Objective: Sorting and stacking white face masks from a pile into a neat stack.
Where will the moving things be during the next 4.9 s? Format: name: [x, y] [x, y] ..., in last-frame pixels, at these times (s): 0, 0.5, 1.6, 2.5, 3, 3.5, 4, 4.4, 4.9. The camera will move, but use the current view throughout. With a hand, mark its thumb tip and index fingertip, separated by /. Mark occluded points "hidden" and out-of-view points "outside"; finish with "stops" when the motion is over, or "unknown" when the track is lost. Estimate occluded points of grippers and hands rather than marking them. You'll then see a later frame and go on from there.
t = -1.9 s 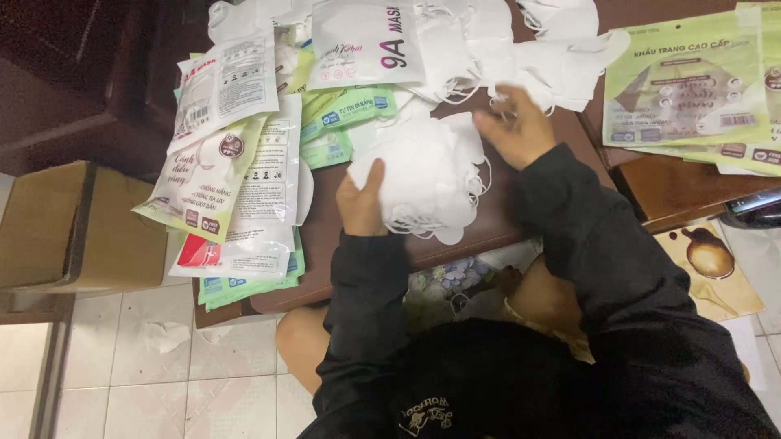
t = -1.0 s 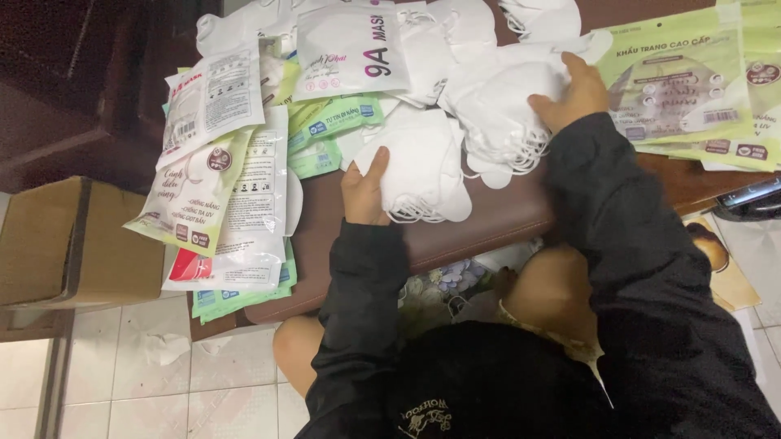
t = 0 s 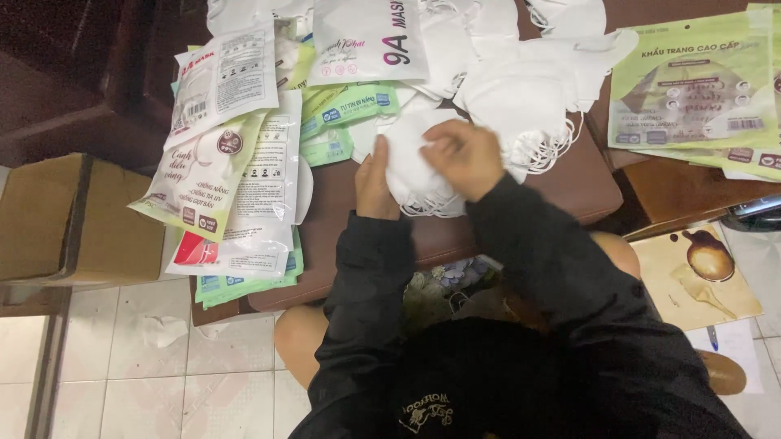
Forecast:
stack of white face masks: [421, 161] [429, 168] [434, 167] [431, 160] [429, 167] [443, 166] [435, 168] stops
white face mask: hidden hidden [505, 97] [513, 99] [427, 144] hidden hidden hidden hidden
white face mask: hidden hidden hidden hidden hidden [496, 94] [466, 84] [418, 144] hidden
left hand: [383, 139]/[389, 137] [396, 151]/[388, 145] [419, 152]/[401, 141] [406, 156]/[392, 140] [407, 160]/[374, 140] [408, 163]/[411, 148] [384, 138]/[395, 136] [392, 157]/[372, 139] [395, 171]/[398, 158]
right hand: [430, 149]/[430, 135] [516, 118]/[524, 95] [528, 117]/[548, 86] [552, 99]/[562, 73] [466, 141]/[472, 119] [516, 107]/[540, 63] [498, 94]/[507, 59] [481, 109]/[496, 73] [534, 99]/[537, 84]

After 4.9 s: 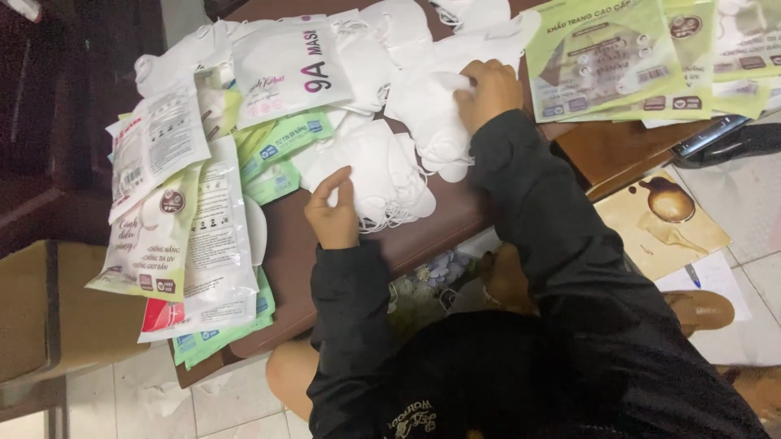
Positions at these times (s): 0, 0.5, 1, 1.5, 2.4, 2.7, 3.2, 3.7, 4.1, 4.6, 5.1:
white face mask: [433, 110] [385, 147] [370, 168] hidden hidden hidden hidden hidden hidden hidden hidden
white face mask: hidden hidden [437, 109] [384, 153] [369, 169] hidden hidden hidden hidden hidden hidden
white face mask: hidden hidden hidden hidden [413, 96] [374, 169] hidden hidden hidden hidden hidden
white face mask: hidden hidden hidden hidden hidden [427, 105] [440, 98] [436, 71] [377, 174] hidden hidden
left hand: [348, 188]/[348, 175] [334, 175]/[343, 168] [345, 189]/[319, 162] [334, 176]/[345, 170] [329, 175]/[336, 170] [346, 185]/[336, 169] [345, 186]/[342, 174] [341, 186]/[340, 174] [342, 180]/[342, 175] [332, 182]/[333, 176] [334, 171]/[338, 172]
right hand: [466, 93]/[465, 79] [425, 111]/[415, 104] [465, 110]/[469, 96] [415, 132]/[411, 115] [442, 86]/[438, 70] [429, 97]/[430, 76] [468, 90]/[477, 51] [464, 50]/[468, 47] [430, 93]/[431, 72] [448, 101]/[452, 88] [435, 97]/[425, 91]

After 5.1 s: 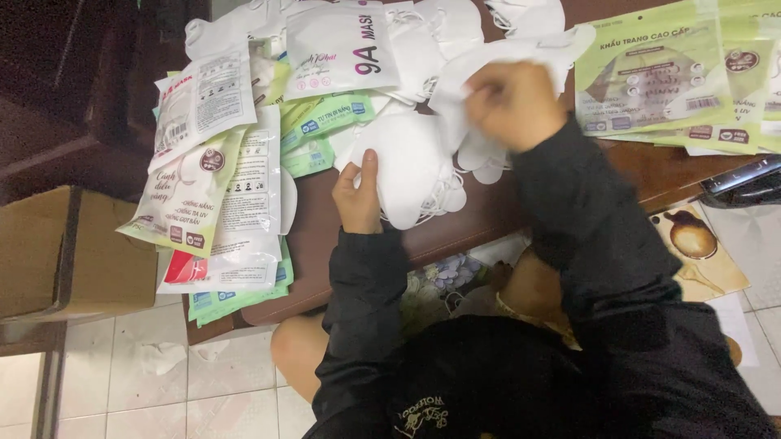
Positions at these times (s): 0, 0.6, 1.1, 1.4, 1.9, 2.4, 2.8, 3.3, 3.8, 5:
stack of white face masks: [409, 167] [405, 169] [406, 169] [410, 175] [411, 165] [407, 166] [367, 159] [345, 167] [378, 178] [375, 185]
white face mask: [461, 98] [401, 164] hidden hidden hidden hidden hidden hidden hidden hidden
white face mask: hidden [474, 98] [478, 95] [400, 166] [405, 161] hidden hidden hidden hidden hidden
white face mask: hidden hidden hidden [494, 96] [488, 101] [438, 123] [364, 152] hidden hidden hidden
bunch of white face masks: hidden hidden hidden hidden hidden hidden [436, 171] [428, 152] [478, 99] [478, 98]
left hand: [369, 157]/[372, 159] [361, 167]/[364, 164] [357, 164]/[366, 167] [378, 163]/[366, 158] [383, 158]/[375, 151] [364, 149]/[363, 141] [349, 153]/[328, 152] [318, 164]/[315, 158] [363, 182]/[313, 159] [348, 186]/[317, 170]
right hand: [484, 96]/[474, 88] [488, 105]/[515, 70] [495, 88]/[499, 61] [432, 144]/[433, 113] [517, 99]/[528, 84] [478, 81]/[486, 63] [440, 126]/[457, 101] [426, 167]/[459, 95] [512, 98]/[529, 69] [453, 207]/[443, 183]

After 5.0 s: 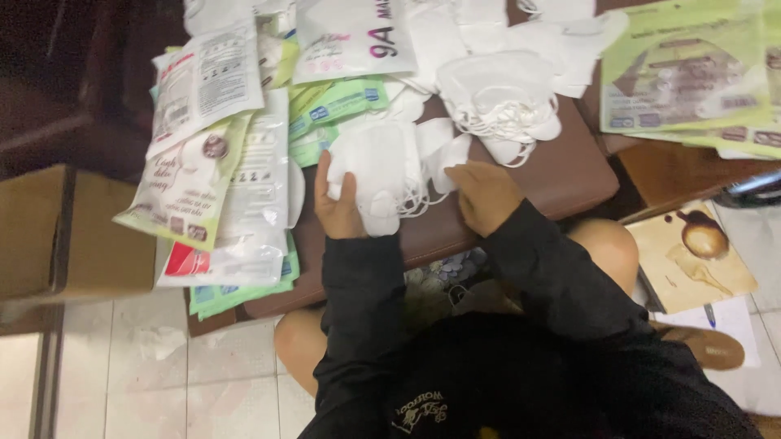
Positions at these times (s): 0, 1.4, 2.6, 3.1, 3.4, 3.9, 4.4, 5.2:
stack of white face masks: [378, 173] [373, 181] [376, 187] [404, 173] [407, 173] [409, 177] [412, 171] [416, 170]
white face mask: [445, 156] [439, 186] hidden hidden hidden hidden hidden hidden
white face mask: hidden hidden [427, 132] [401, 164] hidden hidden hidden hidden
white face mask: hidden hidden hidden [484, 79] [475, 82] [408, 164] hidden hidden
white face mask: hidden hidden hidden hidden hidden hidden [475, 71] [415, 160]
left hand: [351, 174]/[319, 156] [352, 176]/[356, 167] [354, 176]/[357, 166] [385, 177]/[344, 147] [388, 175]/[391, 167] [380, 165]/[376, 165] [382, 164]/[380, 164] [380, 160]/[380, 160]
right hand: [458, 197]/[449, 172] [457, 149]/[453, 143] [442, 122]/[449, 105] [492, 92]/[501, 64] [495, 73]/[494, 57] [428, 124]/[434, 106] [477, 84]/[477, 88] [500, 88]/[502, 77]

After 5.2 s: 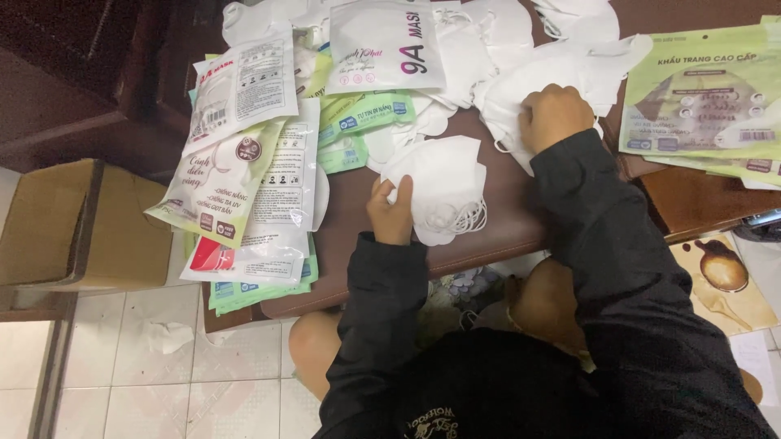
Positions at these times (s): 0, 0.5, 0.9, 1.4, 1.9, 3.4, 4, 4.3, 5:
stack of white face masks: [439, 187] [430, 194] [439, 185] [429, 190] [422, 147] [416, 137] [428, 163] [430, 147] [431, 151]
white face mask: [519, 100] [437, 167] [436, 174] hidden hidden hidden hidden hidden hidden
white face mask: hidden [527, 99] [521, 94] [439, 158] [421, 133] hidden hidden hidden hidden
white face mask: hidden hidden hidden hidden hidden [504, 105] [429, 144] [429, 131] hidden
white face mask: hidden hidden hidden hidden hidden hidden hidden [514, 114] [499, 122]
left hand: [405, 175]/[405, 175] [398, 171]/[405, 175] [405, 173]/[405, 175] [400, 169]/[403, 169] [386, 141]/[377, 132] [374, 134]/[369, 125] [408, 152]/[404, 140] [393, 144]/[390, 133] [405, 147]/[388, 132]
right hand: [527, 113]/[530, 102] [436, 163]/[449, 181] [501, 137]/[506, 117] [444, 166]/[448, 174] [492, 129]/[496, 109] [517, 109]/[513, 103] [443, 170]/[439, 158] [522, 113]/[525, 101] [505, 107]/[508, 102]

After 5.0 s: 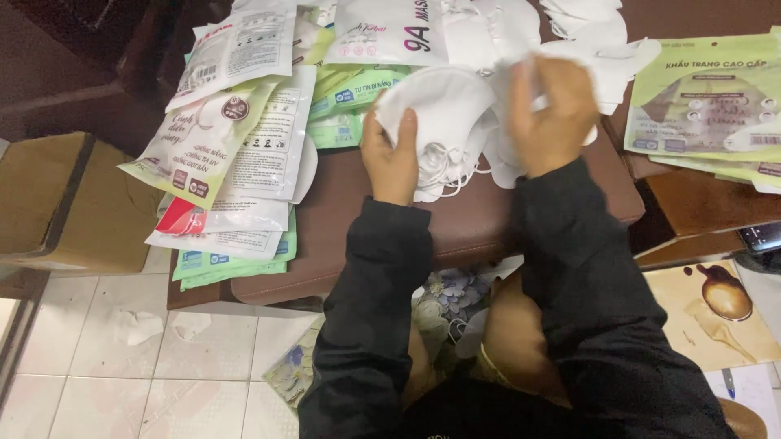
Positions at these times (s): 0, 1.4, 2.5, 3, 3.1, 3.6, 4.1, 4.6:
stack of white face masks: [436, 126] [415, 133] [420, 138] [428, 143] [427, 143] [428, 140] [429, 141] [434, 162]
bunch of white face masks: hidden [523, 105] [523, 105] [511, 114] [510, 108] [506, 89] [502, 90] [454, 112]
left hand: [409, 118]/[392, 102] [394, 125]/[377, 100] [404, 116]/[410, 119] [401, 129]/[403, 129] [404, 130]/[401, 127] [394, 124]/[390, 120] [395, 125]/[399, 117] [407, 129]/[409, 116]
right hand: [520, 70]/[524, 66] [444, 128]/[443, 116] [420, 143]/[416, 140] [522, 119]/[550, 85] [530, 111]/[552, 78] [536, 85]/[545, 70] [537, 86]/[539, 80] [493, 101]/[488, 86]

